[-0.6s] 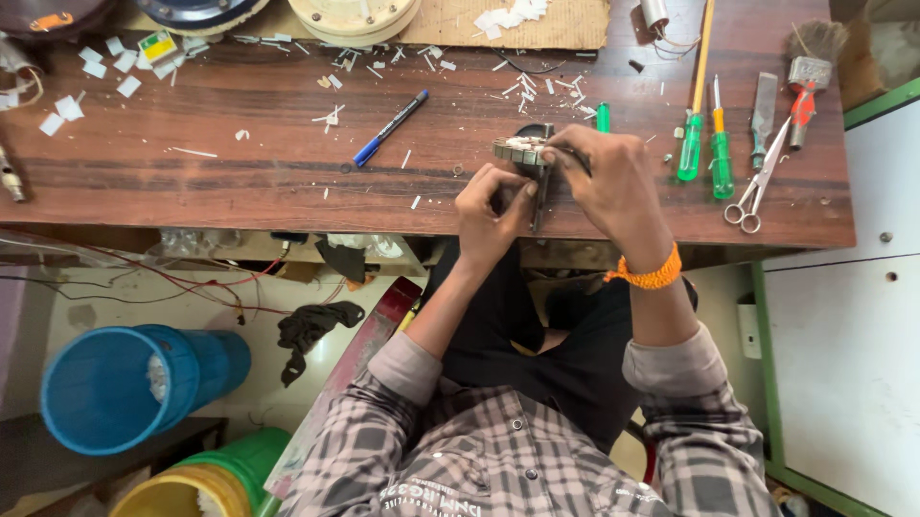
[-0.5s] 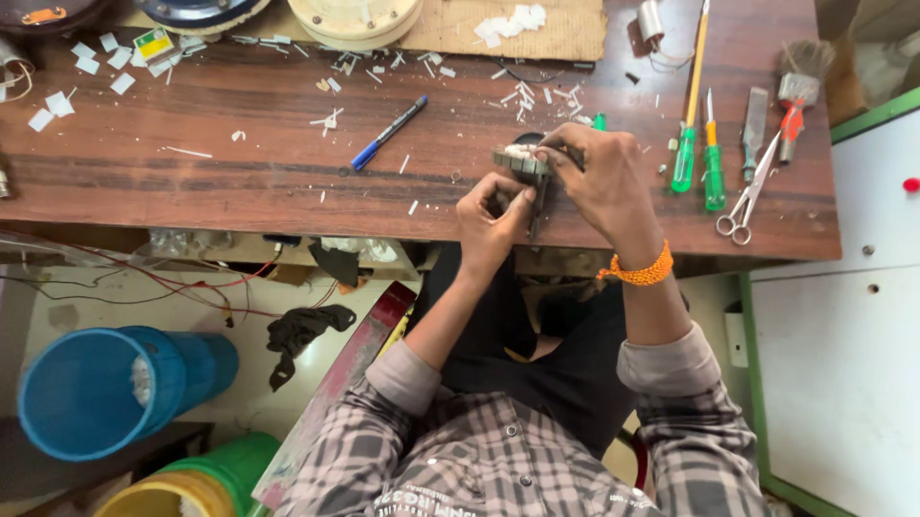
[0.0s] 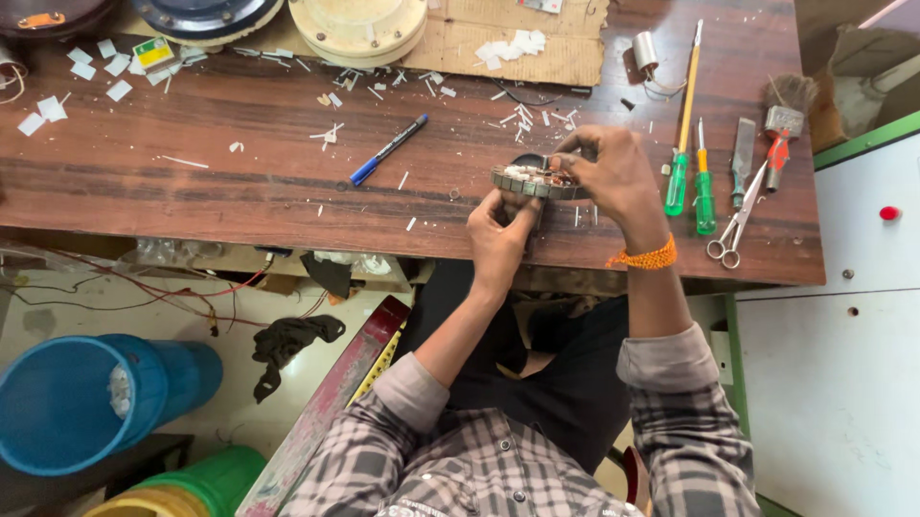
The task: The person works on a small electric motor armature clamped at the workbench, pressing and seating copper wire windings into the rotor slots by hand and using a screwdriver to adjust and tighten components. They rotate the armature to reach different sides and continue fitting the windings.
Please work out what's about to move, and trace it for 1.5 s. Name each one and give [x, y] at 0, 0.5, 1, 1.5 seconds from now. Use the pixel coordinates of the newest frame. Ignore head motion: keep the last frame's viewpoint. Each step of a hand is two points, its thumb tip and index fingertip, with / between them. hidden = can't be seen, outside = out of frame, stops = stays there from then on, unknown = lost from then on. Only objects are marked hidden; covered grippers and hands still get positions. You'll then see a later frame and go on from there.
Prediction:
left hand: [536, 200]/[532, 207] [538, 205]/[543, 170] [534, 209]/[546, 178] [528, 225]/[537, 215]
right hand: [556, 158]/[556, 156] [585, 159]/[594, 160] [540, 235]/[542, 223] [547, 251]/[549, 244]

